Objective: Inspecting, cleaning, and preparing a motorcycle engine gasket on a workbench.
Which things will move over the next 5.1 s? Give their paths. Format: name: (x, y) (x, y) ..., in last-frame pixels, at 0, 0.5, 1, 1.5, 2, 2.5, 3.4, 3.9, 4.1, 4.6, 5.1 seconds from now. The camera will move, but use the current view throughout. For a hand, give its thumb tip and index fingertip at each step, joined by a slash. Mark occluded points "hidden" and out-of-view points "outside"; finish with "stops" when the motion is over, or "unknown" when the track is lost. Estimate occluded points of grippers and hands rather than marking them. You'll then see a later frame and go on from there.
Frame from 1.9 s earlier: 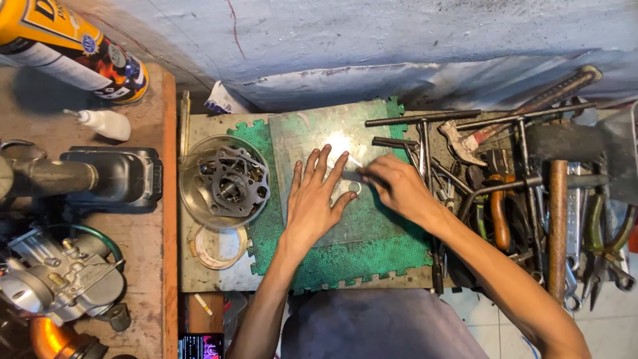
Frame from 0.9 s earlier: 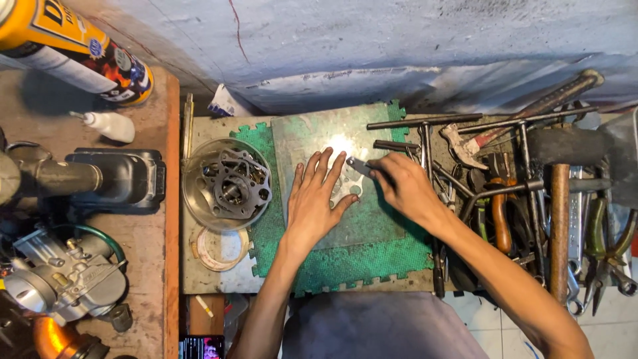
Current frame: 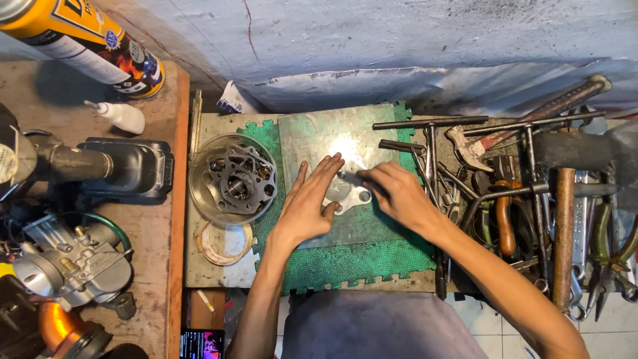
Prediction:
shiny silver cylinder gasket: (348, 190) (349, 187) (349, 187) (347, 182) (350, 176) stops
flat steel scraper blade: (352, 178) (354, 190) (356, 188) (359, 170) (355, 178) (357, 177) (362, 179) (360, 177) (357, 184) (370, 177) (366, 191)
left hand: (332, 208)/(343, 161) (334, 206)/(351, 164) (339, 204)/(352, 163) (342, 203)/(342, 162) (345, 199)/(345, 161) (346, 199)/(342, 160) (340, 202)/(335, 165) (344, 204)/(335, 166) (344, 205)/(335, 165) (343, 204)/(345, 170) (354, 200)/(343, 168)
right hand: (366, 187)/(360, 174) (370, 205)/(360, 188) (366, 200)/(356, 186) (376, 180)/(372, 170) (366, 195)/(365, 186) (367, 192)/(367, 190) (373, 197)/(376, 194) (370, 193)/(373, 191) (363, 199)/(366, 197) (385, 181)/(383, 171) (383, 195)/(380, 186)

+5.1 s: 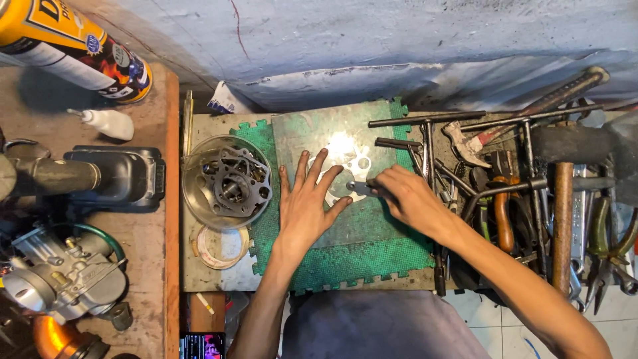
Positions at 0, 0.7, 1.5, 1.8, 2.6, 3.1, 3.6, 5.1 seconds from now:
shiny silver cylinder gasket: (345, 176) (345, 176) (345, 176) (345, 176) (345, 176) (345, 176) (345, 188) (330, 188)
flat steel scraper blade: (361, 188) (357, 184) (357, 172) (355, 172) (351, 173) (363, 161) (386, 180) (388, 182)
left hand: (349, 199)/(337, 166) (349, 200)/(336, 168) (348, 201)/(336, 168) (349, 200)/(334, 163) (353, 205)/(324, 152) (351, 207)/(322, 154) (338, 186)/(321, 143) (310, 189)/(300, 170)
right hand: (378, 192)/(376, 184) (373, 195)/(369, 184) (374, 187)/(370, 178) (371, 185)/(369, 179) (364, 181)/(365, 173) (386, 192)/(378, 170) (399, 184)/(399, 167) (390, 176)/(385, 163)

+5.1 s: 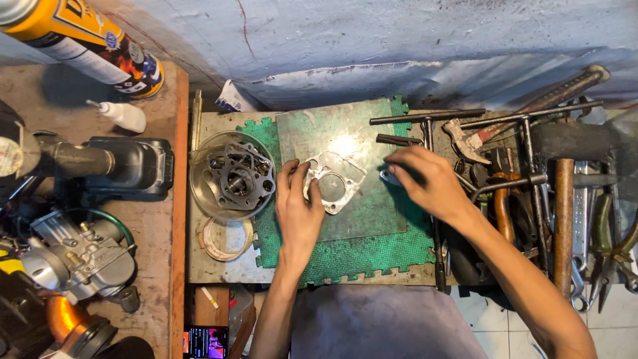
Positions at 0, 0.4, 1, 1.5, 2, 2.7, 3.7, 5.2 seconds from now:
shiny silver cylinder gasket: (334, 182) (342, 179) (375, 197) (365, 195) (368, 208) (379, 199) (337, 184) (349, 193)
flat steel scraper blade: (390, 177) (395, 174) hidden hidden hidden hidden (400, 157) (400, 157)
dark folded sandpaper strip: (397, 140) (397, 140) (397, 140) (397, 140) (397, 140) (397, 140) (397, 140) (353, 175)
left hand: (315, 184)/(306, 165) (348, 189)/(319, 156) (327, 184)/(321, 168) (363, 201)/(355, 186) (354, 212)/(347, 182) (355, 198)/(360, 188) (328, 184)/(315, 163) (356, 207)/(345, 167)
right hand: (391, 171)/(387, 160) (416, 198)/(400, 159) (389, 169)/(389, 149) (390, 178)/(392, 171) (402, 198)/(389, 163) (377, 207)/(390, 133) (404, 171)/(403, 157) (374, 190)/(356, 167)

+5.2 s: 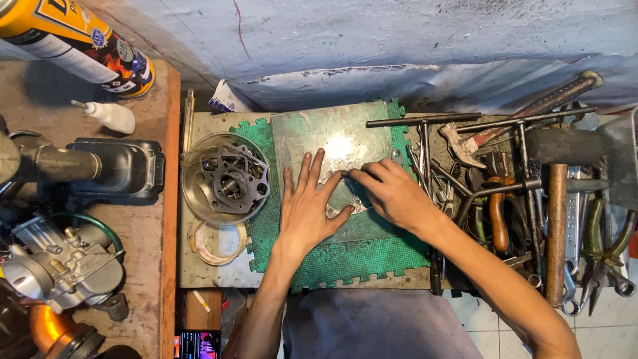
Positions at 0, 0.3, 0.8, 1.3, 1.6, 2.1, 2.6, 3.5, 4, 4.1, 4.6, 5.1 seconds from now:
shiny silver cylinder gasket: (345, 194) (353, 189) (347, 188) (347, 188) (347, 188) (347, 188) (347, 188) (342, 176) (351, 191) (351, 194) (364, 221) (355, 211)
dark folded sandpaper strip: (349, 177) (351, 179) hidden hidden hidden hidden hidden (403, 185) (402, 192) (400, 198) (415, 200) (410, 210)
left hand: (352, 209)/(341, 168) (343, 207)/(341, 167) (352, 208)/(343, 168) (358, 210)/(346, 166) (359, 211)/(347, 167) (359, 211)/(339, 162) (357, 211)/(338, 163) (354, 206)/(327, 152) (340, 182)/(344, 176) (336, 185)/(344, 175) (338, 202)/(338, 203) (317, 208)/(335, 209)
right hand: (370, 192)/(351, 169) (375, 194)/(357, 172) (366, 193)/(354, 173) (373, 193)/(355, 176) (380, 210)/(358, 191) (367, 191)/(353, 173) (362, 188)/(347, 171) (406, 189)/(403, 179) (392, 190)/(402, 178) (393, 204)/(405, 189) (416, 213)/(423, 193) (379, 223)/(385, 202)

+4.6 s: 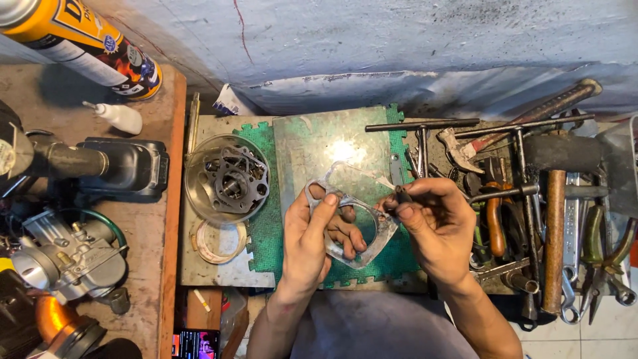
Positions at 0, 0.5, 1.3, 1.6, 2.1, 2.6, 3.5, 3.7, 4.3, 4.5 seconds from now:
shiny silver cylinder gasket: (351, 214) (344, 205) (346, 208) (365, 184) (361, 181) (336, 202) (310, 217) stops
dark folded sandpaper strip: (403, 197) (400, 209) (406, 203) hidden hidden hidden (371, 165) stops
dull gray cylinder gasket: (236, 179) (236, 179) (236, 179) (236, 179) (236, 179) (236, 179) (236, 179) (236, 172) (281, 170) (328, 184)
left hand: (331, 198)/(331, 200) (310, 204)/(328, 206) (320, 202)/(317, 198) (318, 195)/(315, 185) (321, 199)/(301, 177) (324, 205)/(319, 192) (281, 190)/(248, 174) (262, 193)/(254, 185) (262, 185)/(257, 173) (307, 190)/(302, 176)
right hand: (405, 210)/(412, 191) (371, 221)/(377, 202) (385, 200)/(378, 192) (409, 187)/(408, 177) (398, 202)/(398, 192) (386, 216)/(379, 203) (365, 201)/(372, 180) (365, 202)/(371, 180) (371, 197)/(370, 178) (370, 199)/(369, 177)

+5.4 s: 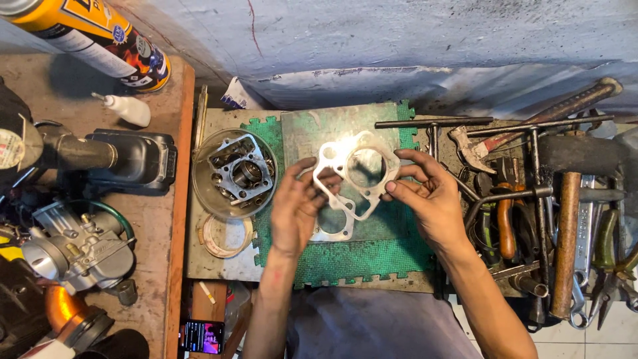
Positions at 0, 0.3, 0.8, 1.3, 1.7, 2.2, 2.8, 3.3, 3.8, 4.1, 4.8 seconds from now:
dark folded sandpaper strip: (383, 164) (383, 164) (392, 181) (355, 182) (349, 189) (350, 185) (345, 198) (335, 204) (356, 192) (368, 167) (375, 176)
dull gray cylinder gasket: (356, 175) (329, 181) (328, 184) (340, 190) (342, 191) (345, 194) (349, 198) (352, 196) (344, 200) (345, 202) (354, 208)
left hand: (293, 180)/(314, 156) (277, 199)/(311, 123) (271, 184)/(314, 127) (304, 183)/(347, 133) (306, 189)/(343, 135) (316, 204)/(359, 139) (316, 207)/(360, 147) (318, 205)/(358, 144) (313, 206)/(353, 147) (317, 204)/(352, 147) (328, 199)/(378, 154)
right hand: (392, 187)/(398, 154) (369, 207)/(377, 184) (384, 191)/(389, 166) (365, 206)/(356, 177) (358, 218)/(349, 188) (354, 209)/(354, 188) (357, 225)/(355, 200) (348, 244)/(345, 221) (359, 215)/(352, 189) (361, 210)/(354, 188) (374, 210)/(365, 186)

